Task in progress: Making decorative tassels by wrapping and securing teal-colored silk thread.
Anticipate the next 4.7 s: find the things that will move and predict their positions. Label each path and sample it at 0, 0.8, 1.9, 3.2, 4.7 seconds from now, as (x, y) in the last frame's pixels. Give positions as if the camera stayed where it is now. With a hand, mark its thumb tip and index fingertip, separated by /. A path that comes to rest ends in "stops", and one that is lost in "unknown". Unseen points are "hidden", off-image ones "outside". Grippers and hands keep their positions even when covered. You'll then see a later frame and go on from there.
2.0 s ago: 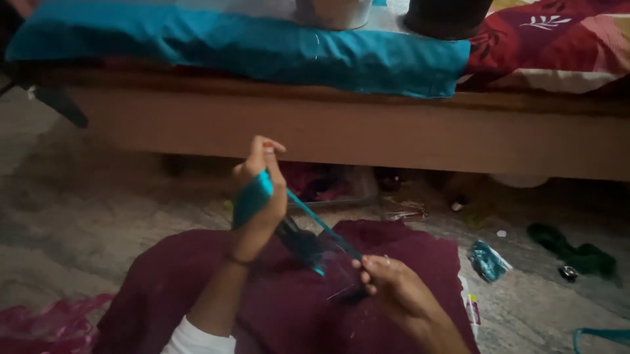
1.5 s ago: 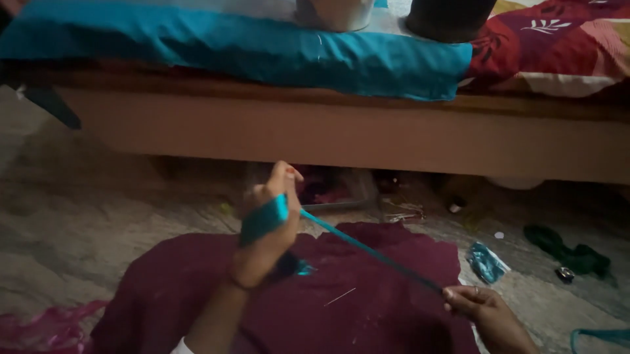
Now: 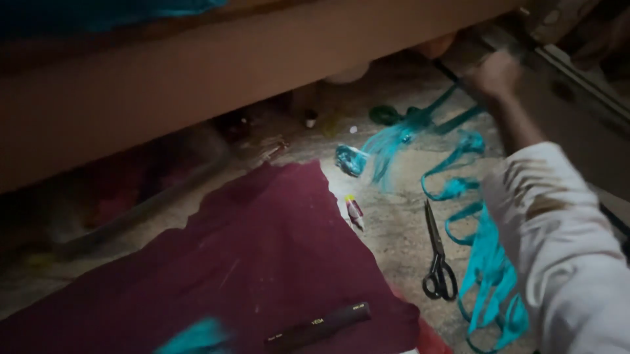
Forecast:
teal silk thread bundle for the tassel: (195, 337) (195, 337) (89, 228) (81, 202) (83, 205)
long loose teal silk thread bundle: (408, 128) (438, 158) (397, 226) stops
right hand: (468, 73)/(480, 74) (372, 197)/(376, 198) (170, 210)/(160, 195) (139, 212)/(143, 205) (172, 213)/(164, 204)

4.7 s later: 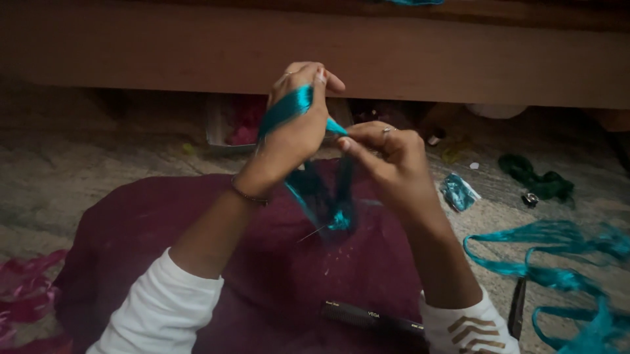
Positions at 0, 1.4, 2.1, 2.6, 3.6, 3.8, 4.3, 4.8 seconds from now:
teal silk thread bundle for the tassel: (303, 108) (272, 135) (232, 146) (312, 190) (314, 122) (318, 117) (316, 120) (298, 134)
left hand: (321, 70)/(333, 88) (307, 75)/(316, 92) (207, 90)/(235, 94) (326, 144)/(335, 138) (329, 60)/(349, 77) (329, 58)/(351, 77) (315, 64)/(339, 81) (326, 79)/(352, 97)
right hand: (343, 145)/(338, 136) (306, 174)/(292, 167) (411, 250)/(402, 252) (369, 212)/(368, 183) (342, 159)/(341, 155) (345, 158)/(344, 155) (356, 145)/(353, 141) (403, 288)/(394, 275)

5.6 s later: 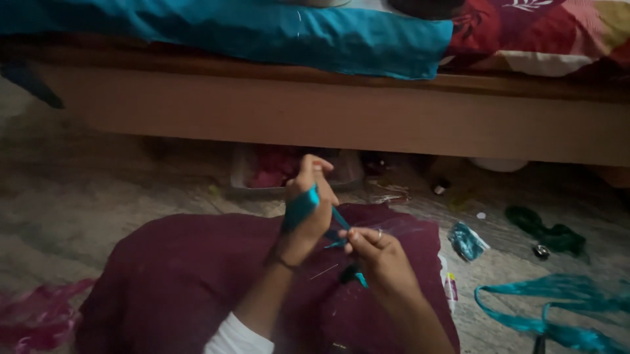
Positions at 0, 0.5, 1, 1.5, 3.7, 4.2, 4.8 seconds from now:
teal silk thread bundle for the tassel: (307, 205) (320, 210) (325, 225) (327, 232) hidden (303, 266) (155, 323)
left hand: (316, 162)/(329, 167) (319, 170)/(331, 181) (341, 184)/(349, 188) (346, 193)/(354, 198) outside (304, 289)/(310, 292) (67, 325)/(45, 328)
right hand: (353, 233)/(342, 235) (393, 267)/(381, 271) (476, 300)/(468, 302) (357, 250)/(346, 244) unknown

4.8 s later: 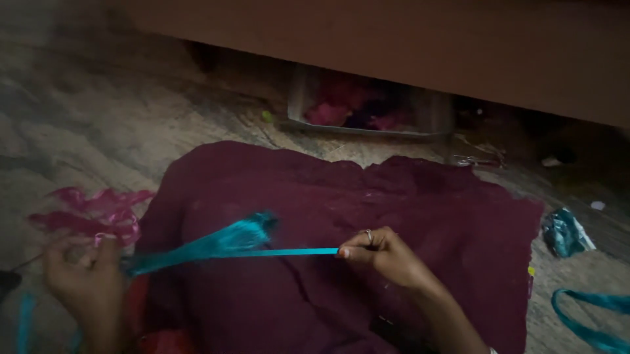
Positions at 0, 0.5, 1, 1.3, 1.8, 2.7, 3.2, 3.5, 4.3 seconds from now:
teal silk thread bundle for the tassel: (187, 254) (223, 253) (228, 248) (226, 250) (221, 260) (214, 238) (220, 235) (224, 234) (220, 241)
large metal needle: hidden hidden hidden hidden hidden (348, 198) (405, 226) (402, 224) (373, 224)
left hand: (112, 242)/(93, 242) (348, 251)/(345, 247) (354, 270)/(350, 262) (335, 244)/(334, 238) (303, 218)/(306, 213) (327, 206)/(332, 205) (361, 222)/(368, 219) (365, 211)/(372, 209) (351, 204)/(360, 212)
right hand: (345, 252)/(338, 255) (351, 260)/(348, 267) (363, 260)/(360, 265) (355, 205)/(354, 203) (338, 165)/(343, 163) (372, 209)/(364, 196) (402, 227)/(405, 228) (399, 225)/(402, 229) (379, 233)/(377, 229)

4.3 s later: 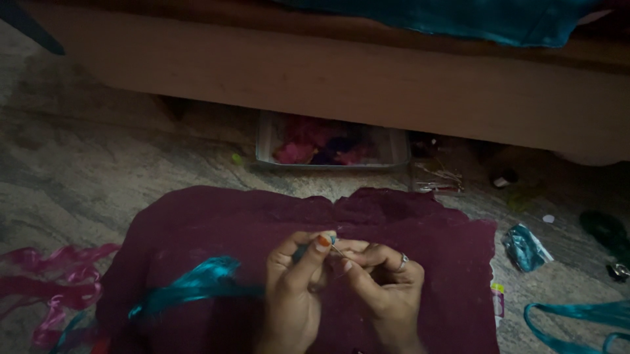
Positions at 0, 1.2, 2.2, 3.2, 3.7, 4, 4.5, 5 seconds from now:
teal silk thread bundle for the tassel: (192, 286) (210, 284) (210, 300) (212, 281) (219, 278) (214, 282) (216, 273) (215, 272)
large metal needle: (343, 256) (378, 254) (395, 271) (391, 252) (385, 270) (383, 268) (376, 265) (373, 262)
left hand: (320, 239)/(329, 246) (377, 271)/(376, 248) (387, 273)/(390, 253) (383, 239)/(383, 234) (375, 260)/(375, 258) (362, 261)/(369, 263) (348, 259)/(347, 249) (356, 268)/(350, 264)
right hand: (349, 265)/(346, 260) (382, 253)/(372, 255) (401, 277)/(392, 275) (400, 262)/(392, 261) (386, 276)/(387, 266) (383, 273)/(387, 270) (379, 270)/(378, 265) (377, 268)/(377, 263)

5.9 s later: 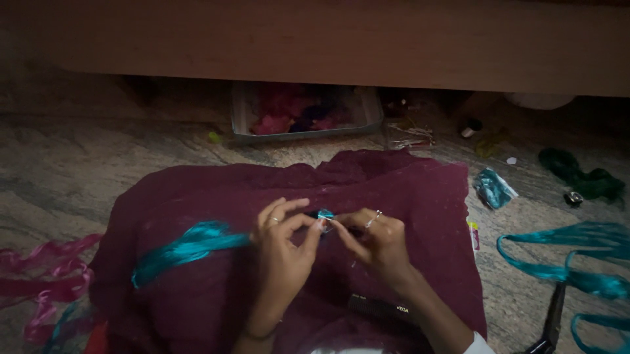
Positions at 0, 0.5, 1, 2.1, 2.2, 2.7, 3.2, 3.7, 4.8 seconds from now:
teal silk thread bundle for the tassel: (192, 246) (314, 241) (340, 146) (408, 190) (410, 204) (421, 193) (449, 185) (399, 220) (394, 210)
large metal needle: (333, 221) (344, 188) (395, 85) (455, 106) (463, 113) (482, 93) (449, 127) (346, 246) (334, 238)
black comb: (389, 308) (389, 308) (389, 308) (389, 308) (389, 308) (387, 307) (427, 294) (457, 186) hidden
left hand: (322, 224)/(317, 228) (301, 260)/(300, 264) (304, 199)/(312, 197) (432, 141)/(444, 113) (433, 149)/(444, 127) (467, 107)/(478, 93) (436, 163)/(447, 163) (342, 257)/(350, 255) (335, 242)/(334, 236)
right hand: (336, 226)/(335, 217) (352, 192)/(350, 188) (403, 91)/(405, 89) (430, 124)/(434, 113) (441, 133)/(440, 122) (410, 302)/(411, 293) (442, 311)/(431, 292) (474, 206)/(475, 203) (409, 252)/(401, 242)

